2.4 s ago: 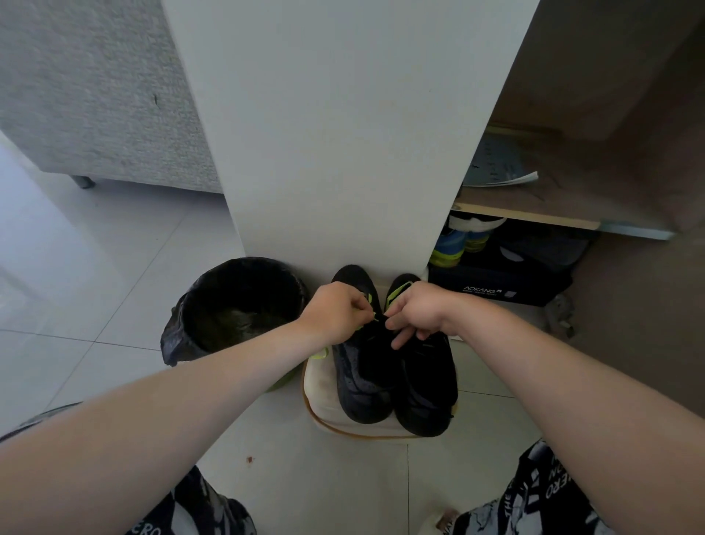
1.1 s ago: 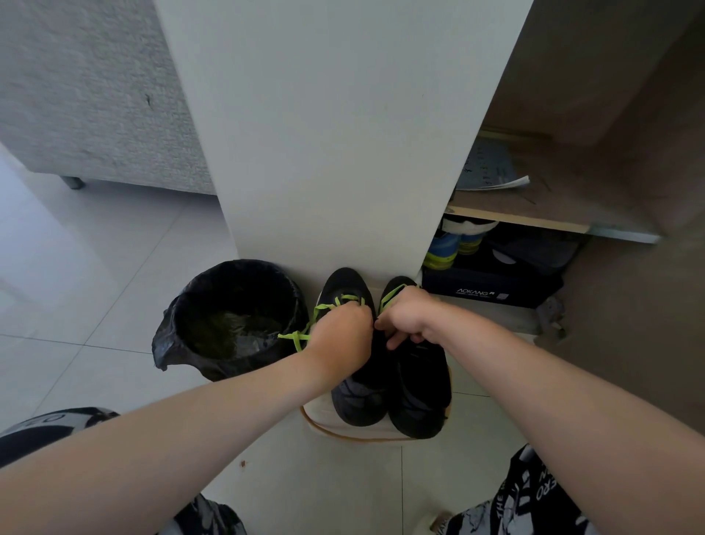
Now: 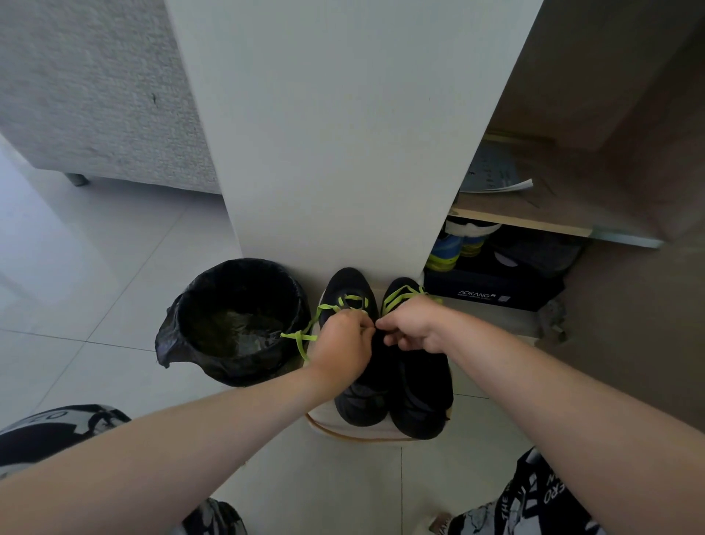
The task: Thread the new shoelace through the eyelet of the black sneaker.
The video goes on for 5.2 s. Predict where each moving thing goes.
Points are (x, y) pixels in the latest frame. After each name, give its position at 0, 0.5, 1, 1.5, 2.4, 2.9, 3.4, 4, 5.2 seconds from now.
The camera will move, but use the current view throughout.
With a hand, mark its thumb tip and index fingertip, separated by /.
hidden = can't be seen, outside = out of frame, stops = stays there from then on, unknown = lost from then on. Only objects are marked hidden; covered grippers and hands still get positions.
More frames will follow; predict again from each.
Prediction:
neon green shoelace: (324, 314) (367, 318) (384, 324) (376, 317) (365, 317) (366, 318) (357, 314) (362, 300) (385, 318)
neon green shoelace: (401, 296) (401, 296) (401, 296) (401, 296) (401, 296) (401, 296) (401, 296) (401, 296) (417, 287)
left hand: (369, 325)/(375, 329) (378, 331)/(376, 306) (363, 348)/(377, 315) (360, 351)/(364, 290) (358, 354)/(331, 309) (363, 345)/(332, 350) (324, 249)/(304, 259) (385, 264)/(366, 243) (398, 314)/(373, 280)
right hand: (379, 325)/(382, 328) (385, 320)/(382, 326) (430, 282)/(410, 272) (407, 277)/(414, 291) (424, 282)/(434, 291) (393, 300)/(398, 301) (394, 301)/(411, 310) (387, 239)/(371, 237) (416, 281)/(416, 284)

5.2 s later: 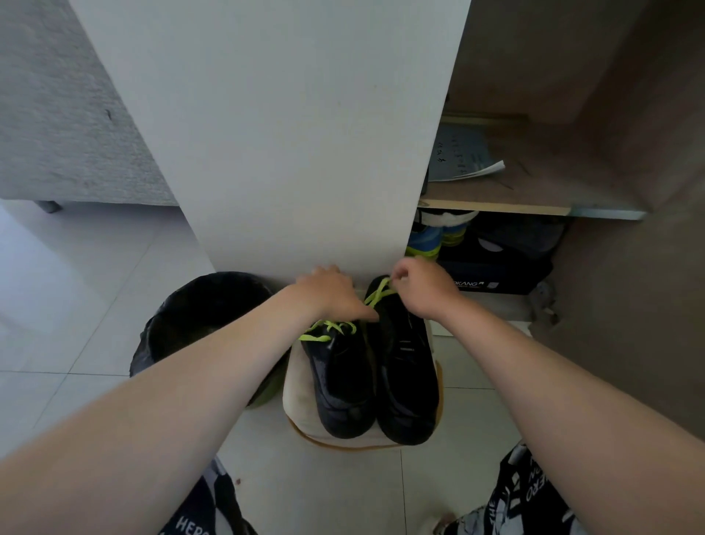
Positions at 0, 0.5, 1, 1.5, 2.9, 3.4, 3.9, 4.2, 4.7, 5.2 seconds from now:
black sneaker: (339, 360) (320, 364) (321, 363) (319, 365) (325, 366) stops
neon green shoelace: (381, 291) (387, 291) (385, 280) (387, 298) (443, 285) (431, 304) (444, 365) (460, 371) (484, 401) (405, 364)
left hand: (373, 317)/(348, 282) (352, 344)/(350, 284) (373, 212)/(391, 216) (358, 319)/(340, 281) (429, 279)/(438, 271) (426, 261)/(422, 278) (406, 268)/(393, 299) (402, 322)/(385, 332) (386, 337)/(373, 340) (377, 344)/(371, 352)
right hand: (391, 279)/(393, 283) (393, 246)/(392, 253) (395, 262)/(392, 263) (407, 241)/(400, 266) (429, 248)/(407, 256) (415, 243)/(399, 242) (406, 288)/(390, 298) (413, 294)/(401, 298) (409, 332)/(402, 334) (398, 335)/(394, 338)

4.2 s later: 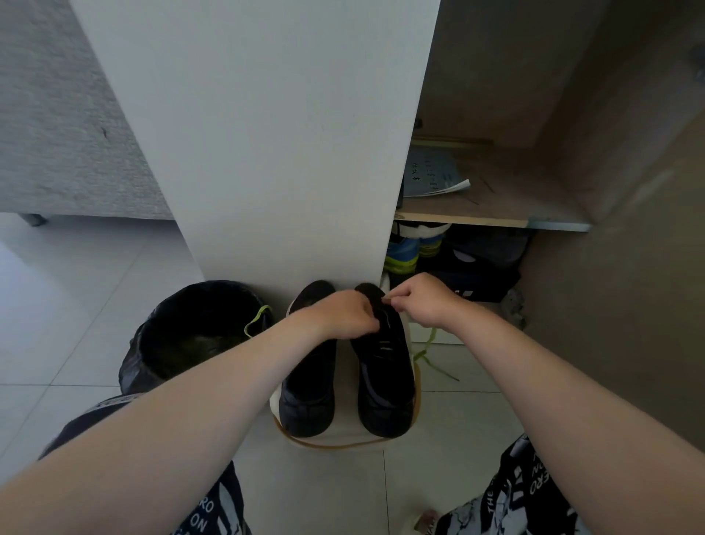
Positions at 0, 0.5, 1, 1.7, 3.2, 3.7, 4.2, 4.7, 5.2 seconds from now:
black sneaker: (383, 362) (383, 362) (384, 364) (377, 369) (378, 369) (373, 369) stops
neon green shoelace: (426, 353) (434, 368) (374, 337) (362, 347) (359, 350) (359, 344) (347, 333) (369, 331) (403, 333)
left hand: (381, 322)/(366, 332) (367, 336)/(355, 340) (358, 342)/(353, 350) (358, 343)/(353, 352) (352, 343)/(357, 348) unknown
right hand: (391, 297)/(381, 301) (388, 331)/(382, 334) (378, 334)/(374, 338) (365, 342)/(363, 352) (362, 345)/(365, 351) (364, 344)/(357, 322) (348, 356)/(347, 331) (386, 337)/(365, 331) (402, 316)/(407, 331)

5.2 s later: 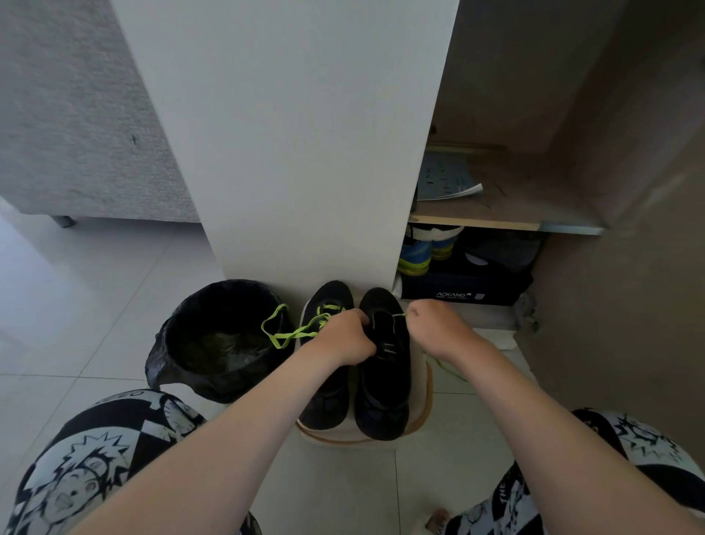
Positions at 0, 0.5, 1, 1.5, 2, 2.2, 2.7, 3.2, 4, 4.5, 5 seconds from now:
neon green shoelace: (416, 331) (433, 343) (380, 306) (376, 312) hidden hidden hidden hidden hidden (359, 307) (363, 300)
left hand: (369, 347)/(370, 330) (371, 308)/(364, 311) (370, 311)/(356, 318) (363, 319)/(362, 319) (362, 313)/(362, 319) (363, 312)/(361, 321) (362, 313)/(358, 323) (363, 314)/(361, 326) (354, 300)/(358, 302) (319, 262)/(323, 263) (340, 269)/(331, 282)
right hand: (416, 314)/(420, 329) (395, 295)/(403, 306) (382, 303)/(379, 297) (380, 308)/(379, 311) (381, 314)/(380, 321) (379, 319)/(381, 330) (377, 317)/(373, 326) (380, 317)/(378, 318) (364, 311)/(369, 303) (369, 327)/(371, 305) (371, 326)/(375, 303)

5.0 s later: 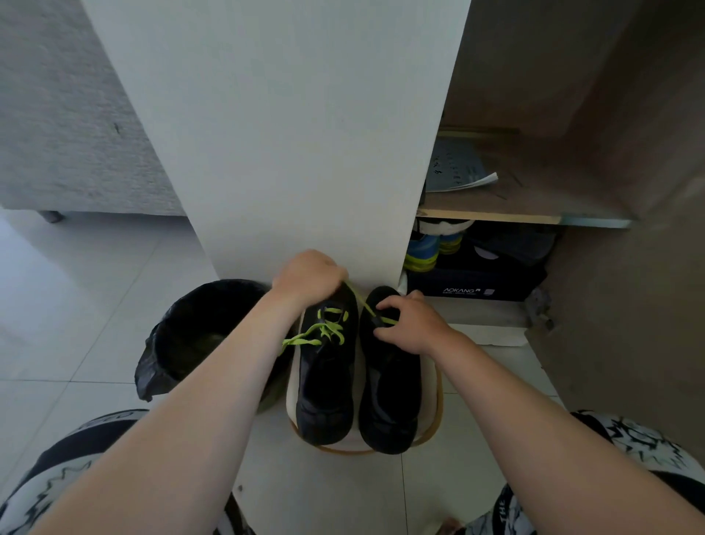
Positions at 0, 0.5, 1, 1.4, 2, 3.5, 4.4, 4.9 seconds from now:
neon green shoelace: (366, 306) (346, 306) (364, 314) (428, 331) (378, 316) (371, 320) (321, 303) (323, 303)
left hand: (341, 271)/(331, 286) (290, 225)/(288, 243) (297, 294)/(291, 295) (398, 288)/(413, 278) (396, 270)/(405, 247) (396, 288)/(394, 300) (391, 313)/(397, 319) (388, 312)/(392, 315)
right hand: (374, 332)/(378, 305) (372, 332)/(378, 306) (407, 337)/(409, 335) (397, 284)/(399, 298) (391, 278)/(389, 293) (389, 288)/(391, 291) (410, 323)/(407, 329) (409, 324)/(407, 324)

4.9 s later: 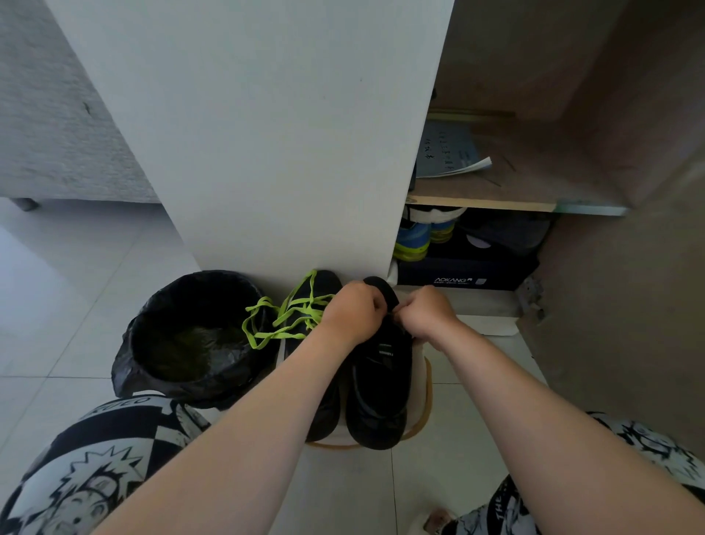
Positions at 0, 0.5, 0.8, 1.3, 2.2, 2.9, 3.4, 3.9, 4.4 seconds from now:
neon green shoelace: (310, 295) (316, 297) (317, 297) (315, 296) (315, 296) (319, 297) (319, 297) (323, 298) (324, 297)
left hand: (377, 303)/(381, 306) (378, 310)/(378, 303) (377, 306)/(379, 309) (372, 306)/(368, 320) (369, 307)/(367, 318) (374, 307)/(379, 294) (376, 315)/(381, 314) stops

